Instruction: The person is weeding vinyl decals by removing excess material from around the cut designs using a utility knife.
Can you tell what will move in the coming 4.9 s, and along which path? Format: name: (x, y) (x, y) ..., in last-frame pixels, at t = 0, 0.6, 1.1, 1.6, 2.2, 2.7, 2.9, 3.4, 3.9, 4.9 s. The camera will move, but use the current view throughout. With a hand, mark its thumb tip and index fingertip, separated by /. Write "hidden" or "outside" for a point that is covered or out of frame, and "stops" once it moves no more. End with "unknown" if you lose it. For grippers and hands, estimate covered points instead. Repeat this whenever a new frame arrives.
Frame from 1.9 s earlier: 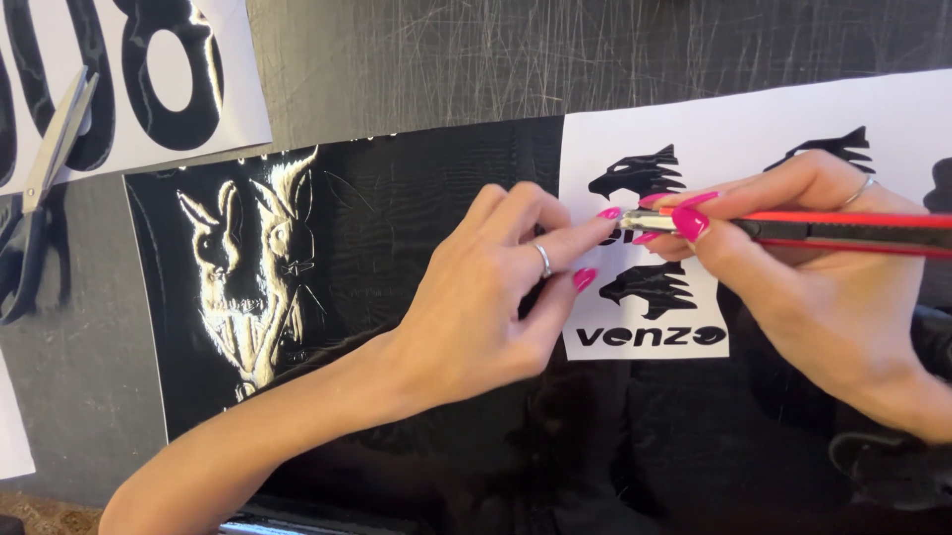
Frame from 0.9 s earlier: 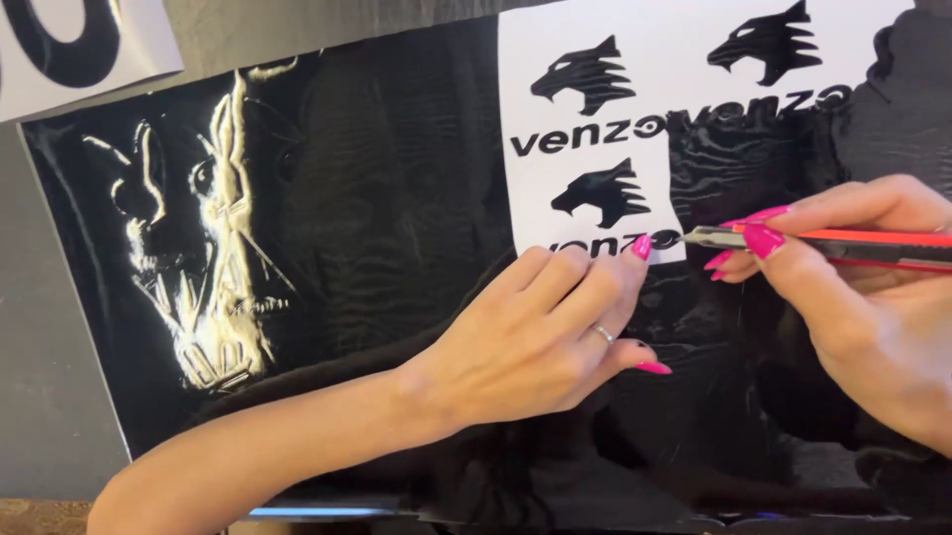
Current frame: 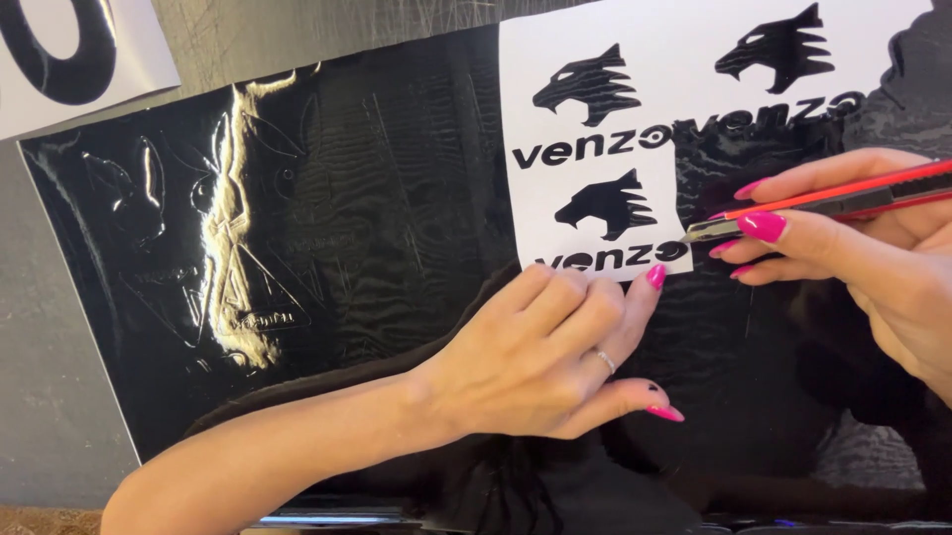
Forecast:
red utility knife: (848, 201) (844, 201) (848, 206) (857, 211) (874, 215) (866, 228) (866, 229) (881, 223) (883, 230) outside
left hand: (670, 412)/(656, 275) (664, 400)/(654, 270) (664, 398)/(650, 268) (663, 390)/(658, 269) (674, 383)/(667, 267) (672, 376)/(667, 264) (673, 380)/(668, 262) (672, 368)/(663, 252) (675, 358)/(665, 260) (689, 254)/(673, 241)
right hand: (768, 217)/(757, 194) (775, 223)/(758, 199) (767, 221)/(764, 212) (764, 219)/(759, 214) (743, 223)/(746, 219) (746, 229)/(747, 225) (743, 229)/(744, 224) (771, 217)/(774, 218) (760, 222)/(756, 222) (794, 227)/(804, 230)

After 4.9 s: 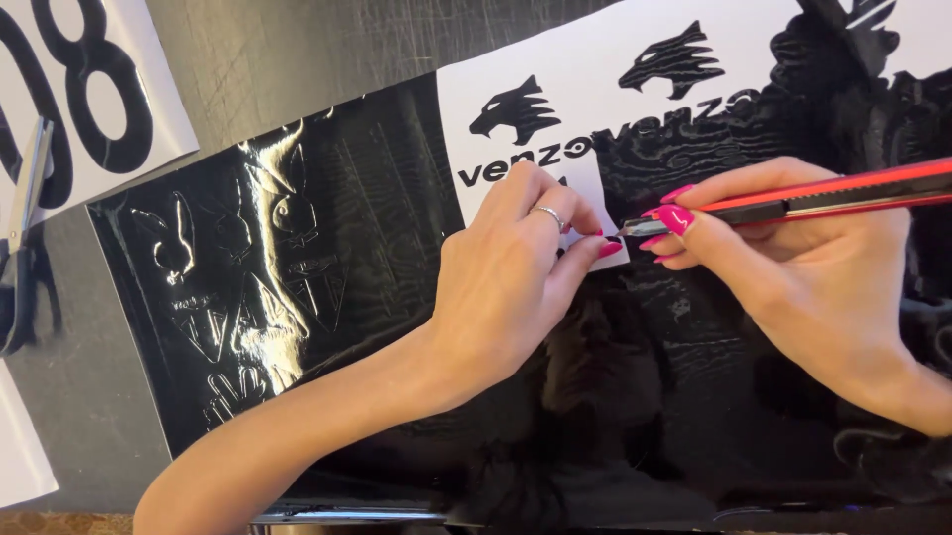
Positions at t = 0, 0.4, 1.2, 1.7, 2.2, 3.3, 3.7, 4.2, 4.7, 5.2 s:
red utility knife: (803, 201) (816, 199) (780, 213) (766, 211) (703, 138) (707, 130) (709, 131) (704, 137) stops
small round black vinyl piece: (613, 239) (613, 236) (548, 194) (538, 183) (534, 170) (546, 177) stops
left hand: (601, 243)/(586, 232) (591, 235)/(582, 237) (518, 197)/(523, 219) (492, 184)/(506, 209) (453, 187)/(483, 203) (459, 193)/(508, 201) (459, 196)/(508, 198) (467, 195)/(519, 185) (457, 199)/(513, 190) (463, 200)/(510, 184)
right hand: (668, 208)/(678, 209) (672, 209)/(677, 209) (640, 223)/(656, 212) (651, 211)/(664, 213) (640, 120)/(631, 113) (632, 115)/(630, 103) (627, 107)/(623, 103) (622, 109)/(623, 118) (627, 115)/(626, 102) (623, 108)/(626, 104)

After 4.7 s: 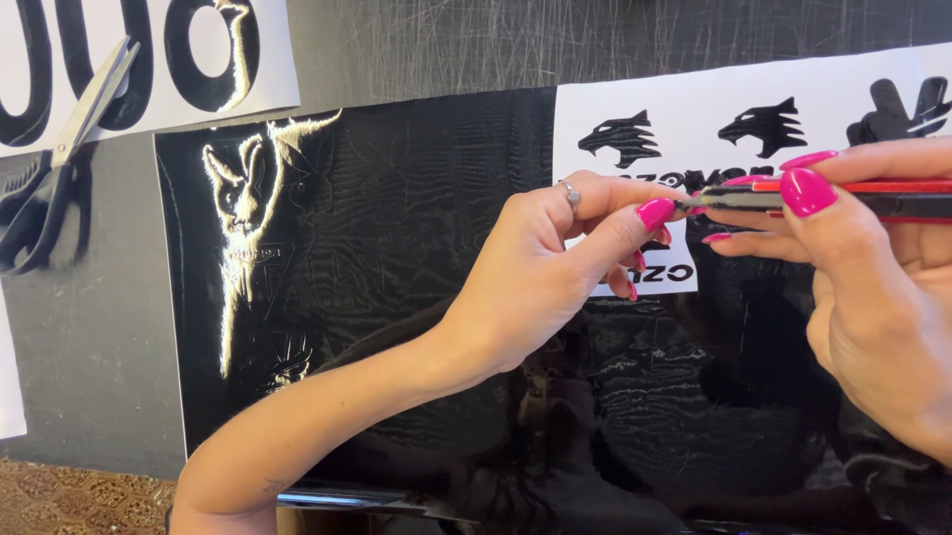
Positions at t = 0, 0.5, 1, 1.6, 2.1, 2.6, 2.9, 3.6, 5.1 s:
red utility knife: (875, 201) (874, 199) (866, 218) (874, 205) (866, 216) (864, 222) (864, 221) (860, 174) (839, 249)
left hand: (658, 211)/(687, 214) (656, 213)/(688, 208) (651, 209)/(679, 215) (648, 209)/(677, 209) (649, 209)/(676, 209) (646, 209)/(672, 209) (646, 212)/(676, 200) (665, 224)/(695, 218) (668, 192)/(686, 187)
right hand: (809, 171)/(800, 160) (811, 165)/(801, 162) (789, 174)/(794, 182) (828, 168)/(814, 160) (800, 170)/(793, 183) (792, 178)/(793, 187) (792, 174)/(794, 187) (793, 159)/(792, 167) (749, 227)/(784, 221)

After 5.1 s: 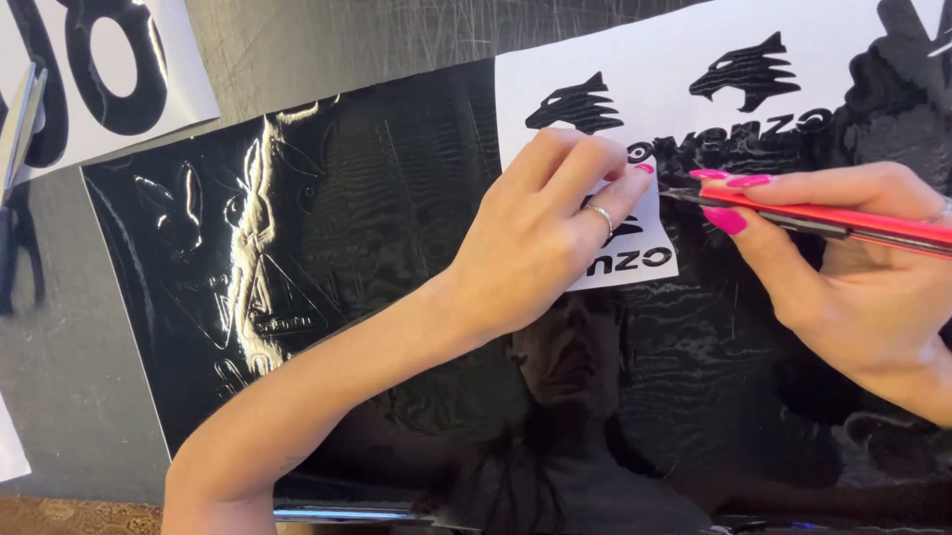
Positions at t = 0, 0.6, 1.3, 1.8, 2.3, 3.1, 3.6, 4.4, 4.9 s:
red utility knife: (826, 220) (851, 212) (864, 167) (873, 172) (869, 172) (858, 176) (857, 172) (860, 169) (815, 171)
left hand: (619, 168)/(636, 162) (623, 172)/(648, 140) (632, 167)/(661, 147) (631, 163)/(656, 159) (632, 167)/(659, 151) (636, 168)/(657, 153) (635, 168)/(656, 154) (634, 186)/(642, 171) (621, 196)/(636, 180)
right hand: (719, 200)/(759, 191) (720, 202)/(756, 177) (720, 172)/(762, 138) (727, 163)/(766, 149) (726, 163)/(772, 149) (721, 163)/(761, 145) (723, 167)/(766, 143) (727, 156)/(766, 146) (726, 157)/(758, 149)

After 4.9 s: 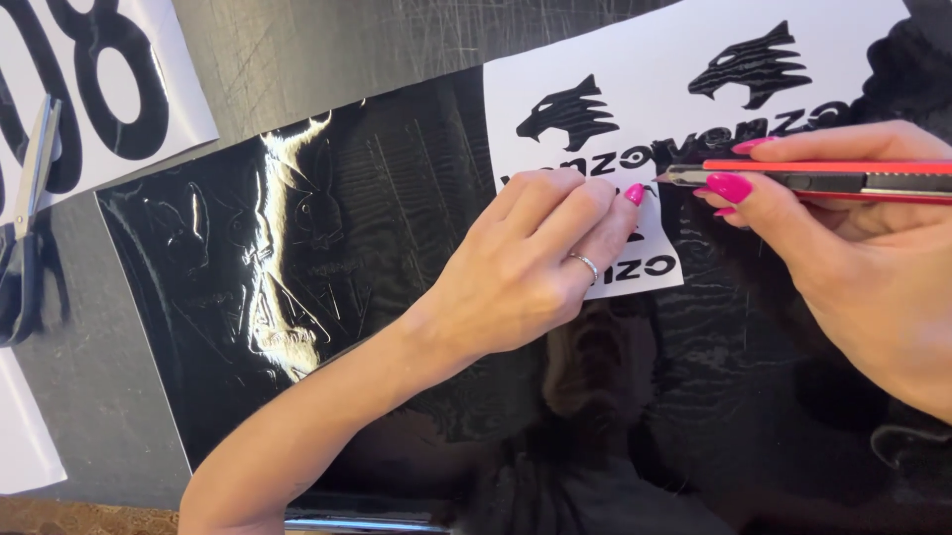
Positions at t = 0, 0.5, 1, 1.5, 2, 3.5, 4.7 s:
red utility knife: (826, 180) (825, 183) (829, 186) (839, 186) (879, 187) (886, 197) (702, 310)
left hand: (614, 212)/(629, 195) (598, 211)/(618, 200) (607, 213)/(614, 204) (613, 197)/(629, 189) (651, 183)/(635, 179) (567, 199)/(610, 152) (649, 168)/(722, 16)
right hand: (727, 166)/(763, 156) (725, 168)/(756, 157) (717, 171)/(753, 161) (725, 171)/(756, 153) (729, 172)/(759, 154) (772, 184)/(787, 166) (655, 292)/(675, 283)

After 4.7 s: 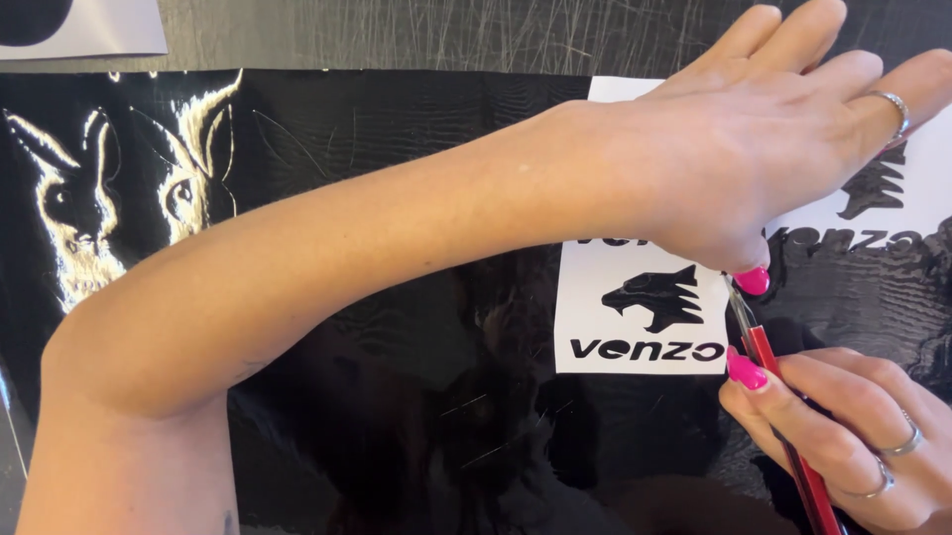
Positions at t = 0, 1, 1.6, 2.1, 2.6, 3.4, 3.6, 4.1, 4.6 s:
red utility knife: (781, 416) (776, 417) (795, 423) outside outside outside outside outside outside
left hand: (733, 237)/(898, 110) (720, 249)/(949, 84) (726, 254)/outside outside outside (707, 369)/(787, 285) (715, 380)/(781, 288) (716, 382)/(781, 287) (756, 418)/(791, 316)
right hand: (716, 375)/(759, 382) (721, 377)/(751, 383) (731, 396)/(780, 393) outside unknown

